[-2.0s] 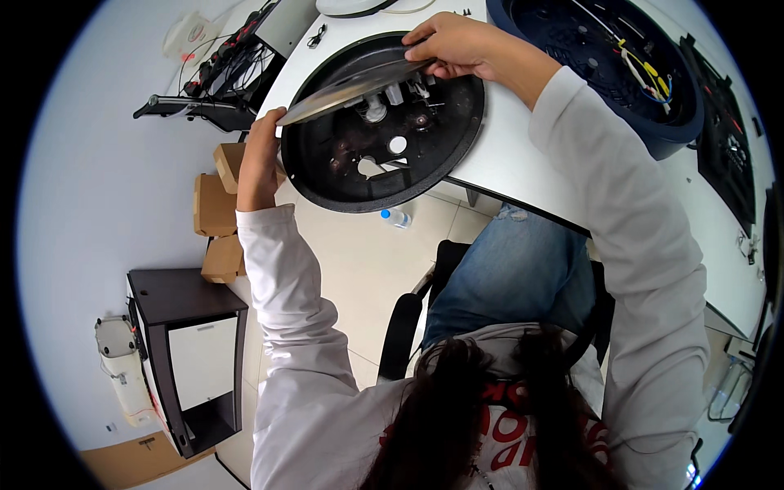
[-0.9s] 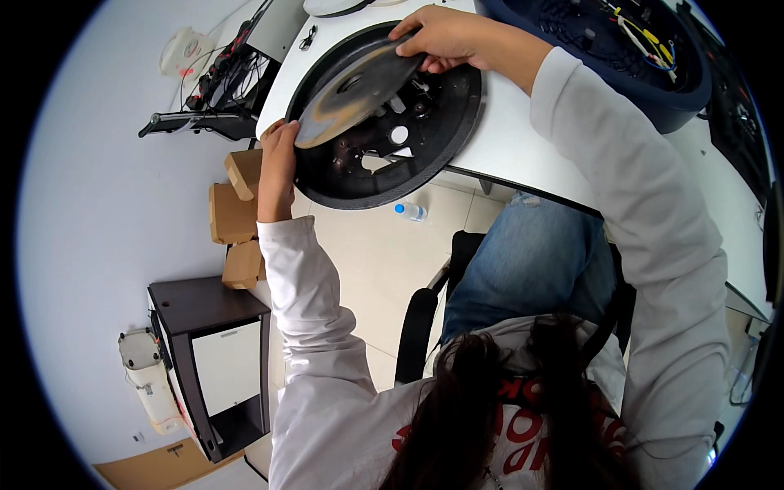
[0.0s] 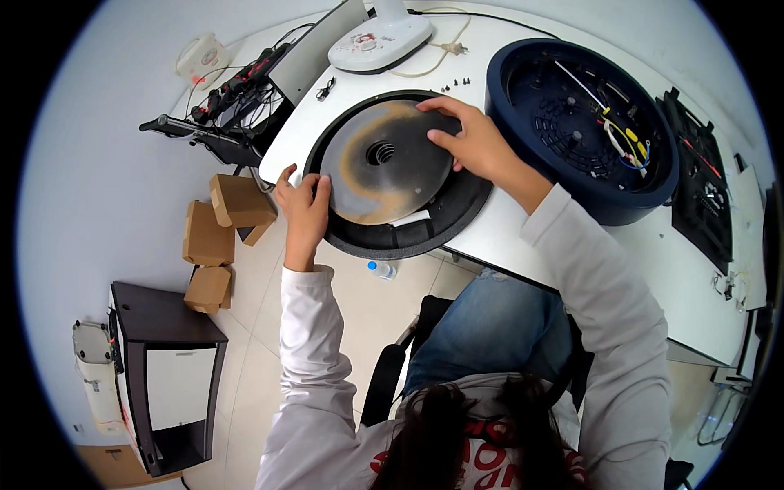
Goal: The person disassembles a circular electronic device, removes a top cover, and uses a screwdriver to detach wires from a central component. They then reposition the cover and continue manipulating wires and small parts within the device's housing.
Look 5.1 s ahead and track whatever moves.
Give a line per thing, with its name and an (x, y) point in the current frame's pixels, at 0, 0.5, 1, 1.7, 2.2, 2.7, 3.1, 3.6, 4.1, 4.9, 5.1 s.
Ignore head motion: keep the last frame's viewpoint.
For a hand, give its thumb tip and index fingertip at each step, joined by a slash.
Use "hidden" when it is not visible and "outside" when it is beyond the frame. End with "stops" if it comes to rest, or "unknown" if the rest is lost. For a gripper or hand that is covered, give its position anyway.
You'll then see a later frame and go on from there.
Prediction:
round metal heating plate: (386, 162) (392, 158) (396, 162) (393, 162) (393, 163) (393, 164) (388, 147) (402, 118) (419, 102) stops
black round pan: (398, 178) (398, 176) (398, 177) (397, 177) (396, 176) (394, 176) (390, 168) (398, 176) (392, 179) (382, 187) (383, 186)
left hand: (326, 180)/(322, 181) (331, 171)/(324, 173) (336, 175)/(331, 178) (340, 174)/(331, 178) (340, 173)/(330, 180) (335, 176)/(325, 179) (317, 153)/(312, 155) (329, 193)/(313, 185) (352, 205)/(342, 195) (359, 210)/(343, 199) (358, 208)/(343, 200)
right hand: (432, 137)/(424, 112) (443, 136)/(437, 113) (446, 138)/(438, 116) (441, 143)/(438, 125) (439, 144)/(437, 124) (425, 195)/(426, 141) (404, 198)/(385, 156) (436, 131)/(421, 108) (450, 112)/(455, 91) (452, 112)/(458, 92) unknown

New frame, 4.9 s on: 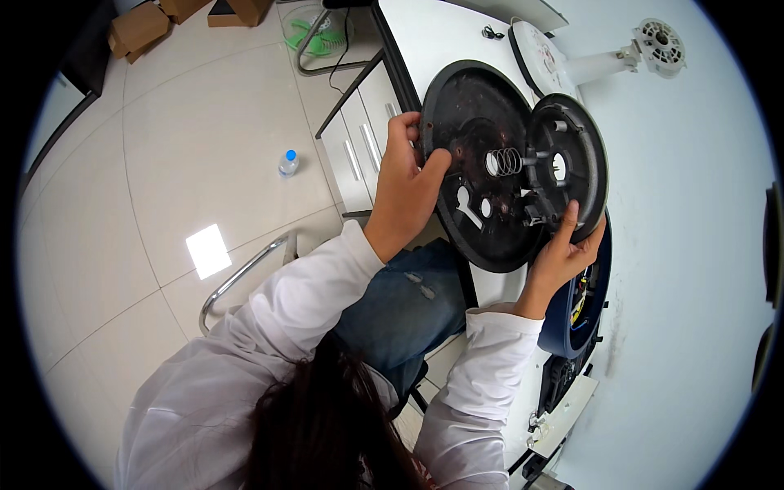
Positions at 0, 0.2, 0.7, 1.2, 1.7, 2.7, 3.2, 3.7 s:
round metal heating plate: (566, 167) (566, 167) (566, 168) (566, 168) (554, 163) (570, 195) (567, 199) (584, 209)
left hand: (443, 151)/(430, 118) (446, 150)/(426, 118) (447, 150)/(428, 119) (447, 150)/(433, 119) (449, 153)/(430, 121) (442, 179)/(418, 143) (412, 114)/(421, 135) (415, 197)/(414, 160)

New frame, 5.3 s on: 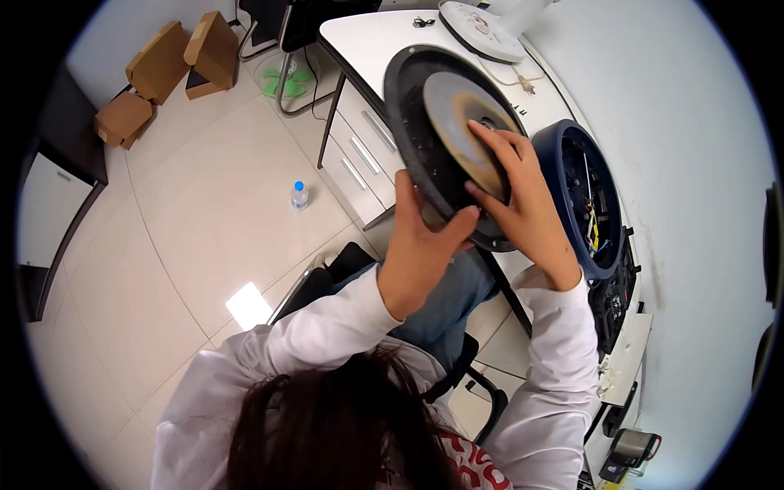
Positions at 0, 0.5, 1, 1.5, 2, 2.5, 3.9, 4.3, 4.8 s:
round metal heating plate: (470, 135) (457, 140) (457, 133) (458, 139) (431, 121) (451, 145) (457, 204) (447, 206) (432, 205)
black round pan: (451, 149) (443, 151) (447, 148) (451, 150) (431, 137) (454, 164) (467, 215) stops
left hand: (475, 210)/(442, 174) (425, 206)/(413, 172) (414, 195)/(407, 164) (405, 187)/(410, 167) (358, 159)/(371, 141) (318, 171)/(347, 151) (427, 285)/(474, 217) (423, 284)/(466, 215) (404, 288)/(455, 230)
right hand: (475, 192)/(479, 128) (454, 209)/(481, 124) (457, 203)/(492, 146) (466, 201)/(490, 151) (516, 243)/(541, 222) (499, 234)/(494, 201) (469, 275)/(462, 225) (472, 269)/(451, 221) (479, 268)/(450, 223)

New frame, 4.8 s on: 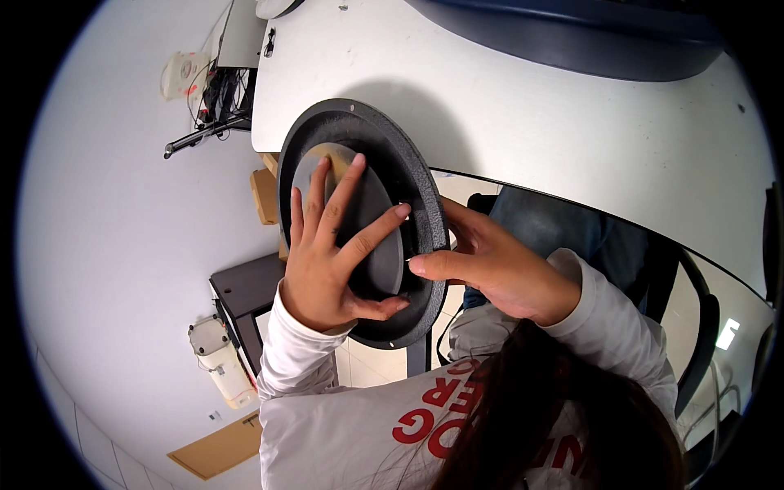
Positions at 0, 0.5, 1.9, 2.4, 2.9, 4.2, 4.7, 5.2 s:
round metal heating plate: (350, 228) (343, 223) (362, 166) (358, 120) (318, 92) (332, 67) stops
black round pan: (365, 224) (360, 220) (377, 169) (374, 121) (332, 91) (346, 73) stops
left hand: (411, 299)/(407, 209) (401, 317)/(382, 204) (310, 197)/(320, 201) (313, 167)/(316, 161) (285, 157)/(293, 150) (307, 160)/(308, 150) (303, 165)/(269, 160) (377, 113)/(335, 55)
right hand: (422, 262)/(398, 205) (418, 263)/(397, 201) (455, 175)/(433, 149) (437, 144)/(452, 88) (380, 146)/(388, 43) unknown

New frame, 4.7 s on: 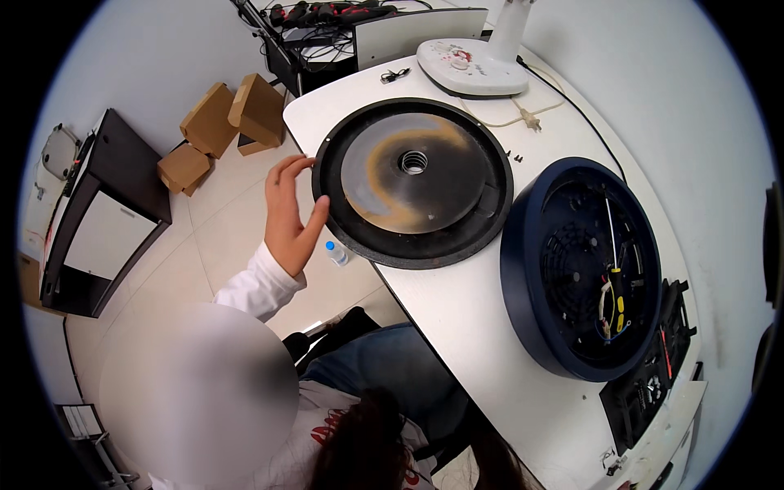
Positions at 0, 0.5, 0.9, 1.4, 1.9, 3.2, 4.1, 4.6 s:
round metal heating plate: (413, 171) (416, 169) (414, 165) (413, 168) (413, 169) (419, 167) (427, 163) (427, 160)
small metal thermostat with wires: hidden (635, 396) (604, 393) (587, 414) (584, 433) stops
left hand: (328, 201)/(314, 163) (404, 233)/(440, 184) (406, 204)/(440, 180) (390, 220)/(438, 189) (386, 209)/(413, 138) (402, 217)/(461, 167) (402, 213)/(462, 161) (399, 214)/(459, 159)
right hand: (634, 479)/(638, 483) (624, 411)/(657, 387) (588, 406)/(619, 379) (569, 421)/(606, 399) (570, 437)/(600, 418) (566, 448)/(593, 435) (418, 239)/(463, 226) (409, 243)/(464, 223)

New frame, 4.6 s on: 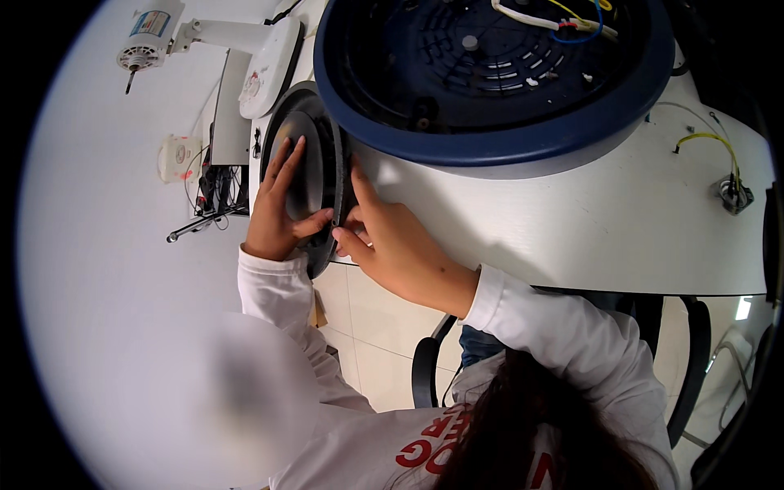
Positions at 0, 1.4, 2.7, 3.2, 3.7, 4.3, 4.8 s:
round metal heating plate: (298, 169) (273, 187) (284, 180) (265, 185) stops
black round pan: (309, 178) (289, 192) (293, 183) (245, 189) stops
left hand: (334, 216)/(303, 138) (323, 238)/(317, 176) (346, 233)/(320, 177) (420, 322)/(413, 314) (473, 281)/(453, 242) (493, 236)/(477, 190) (432, 88)/(422, 36)
right hand: (341, 234)/(361, 160) (355, 226)/(370, 158) (372, 241)/(385, 170) (672, 127)/(598, 3) outside outside unknown

